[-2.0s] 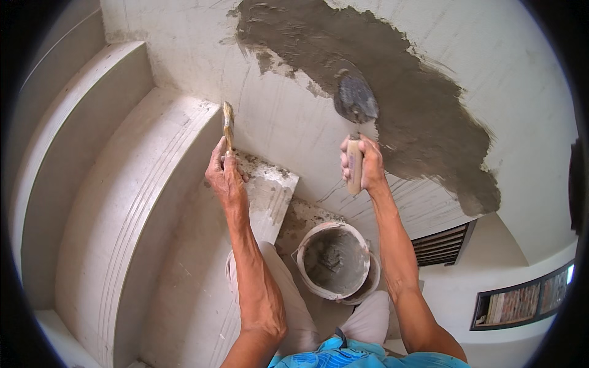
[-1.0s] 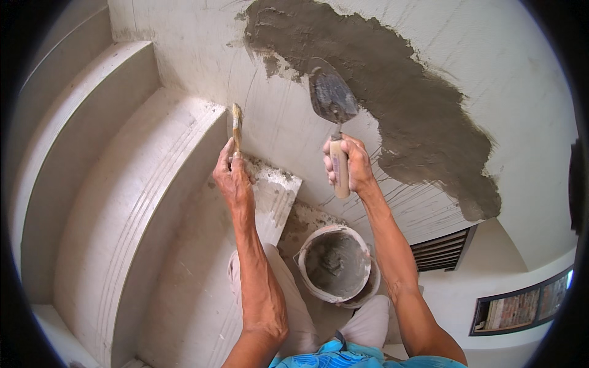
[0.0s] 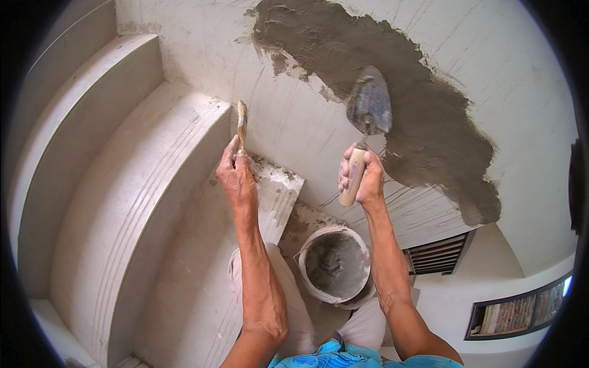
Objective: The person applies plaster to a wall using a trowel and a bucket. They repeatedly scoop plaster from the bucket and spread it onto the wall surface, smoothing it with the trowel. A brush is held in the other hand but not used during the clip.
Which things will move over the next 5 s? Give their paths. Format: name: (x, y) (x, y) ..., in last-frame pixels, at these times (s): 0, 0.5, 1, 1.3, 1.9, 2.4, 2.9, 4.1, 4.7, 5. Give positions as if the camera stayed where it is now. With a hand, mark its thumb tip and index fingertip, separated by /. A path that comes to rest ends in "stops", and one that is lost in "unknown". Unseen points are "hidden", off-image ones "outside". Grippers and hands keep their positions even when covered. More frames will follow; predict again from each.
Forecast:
steel trowel with wooden handle: (368, 120) (324, 84) (336, 90) (372, 111) (374, 105) (364, 99) (358, 107) (356, 109) (367, 106) (384, 136)
right hand: (365, 151)/(347, 155) (327, 112)/(314, 121) (340, 121)/(323, 132) (372, 140)/(351, 146) (369, 134)/(350, 139) (363, 130)/(344, 136) (357, 139)/(342, 145) (359, 138)/(344, 145) (372, 134)/(353, 143) (386, 164)/(366, 170)

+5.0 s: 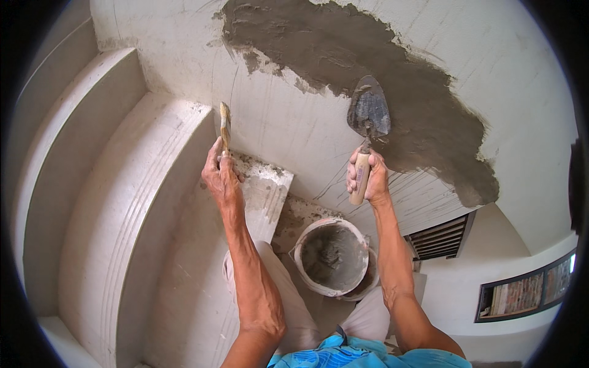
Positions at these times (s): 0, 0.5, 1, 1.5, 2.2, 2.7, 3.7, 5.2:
steel trowel with wooden handle: (368, 121) (374, 118) (376, 122) (349, 109) (347, 110) (324, 94) (393, 142) (324, 131)
right hand: (372, 150)/(352, 158) (376, 145)/(357, 153) (378, 150)/(359, 156) (353, 141)/(338, 147) (353, 138)/(335, 147) (331, 128)/(317, 136) (388, 171)/(368, 171) (327, 184)/(321, 174)

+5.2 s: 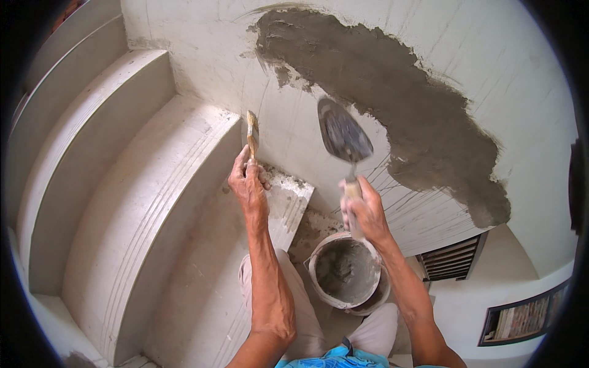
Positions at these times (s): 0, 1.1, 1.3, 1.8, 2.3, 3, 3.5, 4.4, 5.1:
steel trowel with wooden handle: (350, 147) (335, 93) (357, 102) (360, 98) (361, 98) (359, 96) (367, 108) (372, 127) (371, 124)
right hand: (350, 198)/(344, 188) (335, 136)/(329, 132) (356, 144)/(347, 139) (360, 143)/(351, 136) (363, 141)/(353, 136) (360, 138)/(351, 132) (369, 149)/(360, 143) (376, 170)/(367, 161) (369, 168)/(360, 158)

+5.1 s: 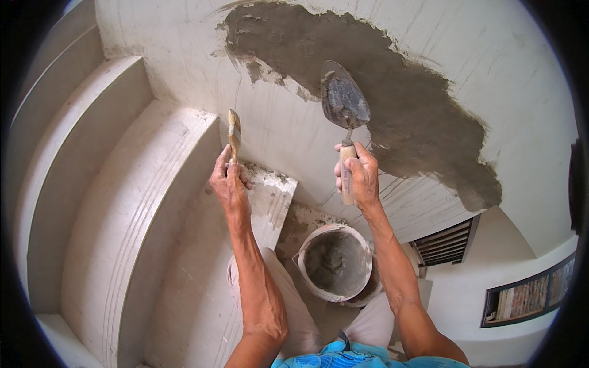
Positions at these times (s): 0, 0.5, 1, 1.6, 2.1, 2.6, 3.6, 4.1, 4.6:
steel trowel with wooden handle: (348, 113) (326, 88) (345, 97) (345, 101) (351, 103) (357, 113) (376, 212) (351, 276) (346, 269)
right hand: (348, 159)/(338, 150) (332, 130)/(321, 126) (349, 142)/(339, 135) (354, 148)/(344, 142) (357, 147)/(347, 141) (363, 158)/(351, 149) (386, 245)/(387, 235) (383, 278)/(384, 268) (362, 266)/(361, 263)

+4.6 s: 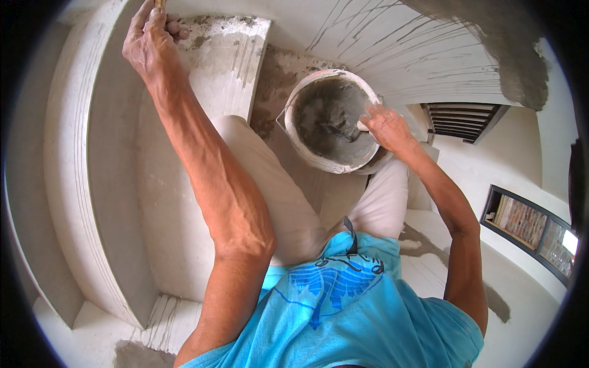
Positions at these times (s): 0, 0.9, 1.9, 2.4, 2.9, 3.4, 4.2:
steel trowel with wooden handle: (350, 129) (343, 138) (340, 100) outside outside hidden hidden
small paintbrush: (160, 4) hidden outside (135, 10) (129, 15) stops
left hand: (159, 12)/(154, 4) (163, 10)/(158, 1) (161, 16)/(155, 5) (147, 32)/(140, 23) (140, 36)/(134, 26) stops
right hand: (371, 127)/(369, 122) (371, 129)/(363, 121) (364, 126)/(362, 107) (300, 31)/(301, 21) outside outside unknown

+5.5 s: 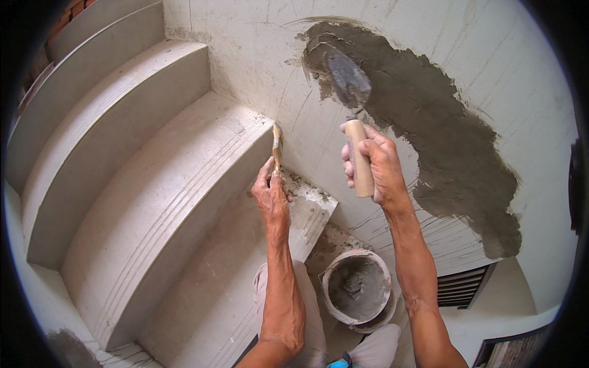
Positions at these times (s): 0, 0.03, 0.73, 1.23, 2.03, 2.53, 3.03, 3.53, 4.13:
steel trowel with wooden handle: (352, 95) (347, 93) (338, 82) (367, 89) (331, 81) (363, 78) (367, 100) (327, 92) (367, 107)
right hand: (360, 140)/(345, 130) (356, 140)/(342, 130) (347, 121)/(331, 114) (374, 136)/(356, 121) (338, 129)/(323, 115) (367, 127)/(350, 109) (365, 153)/(350, 130) (329, 138)/(316, 123) (361, 157)/(347, 135)

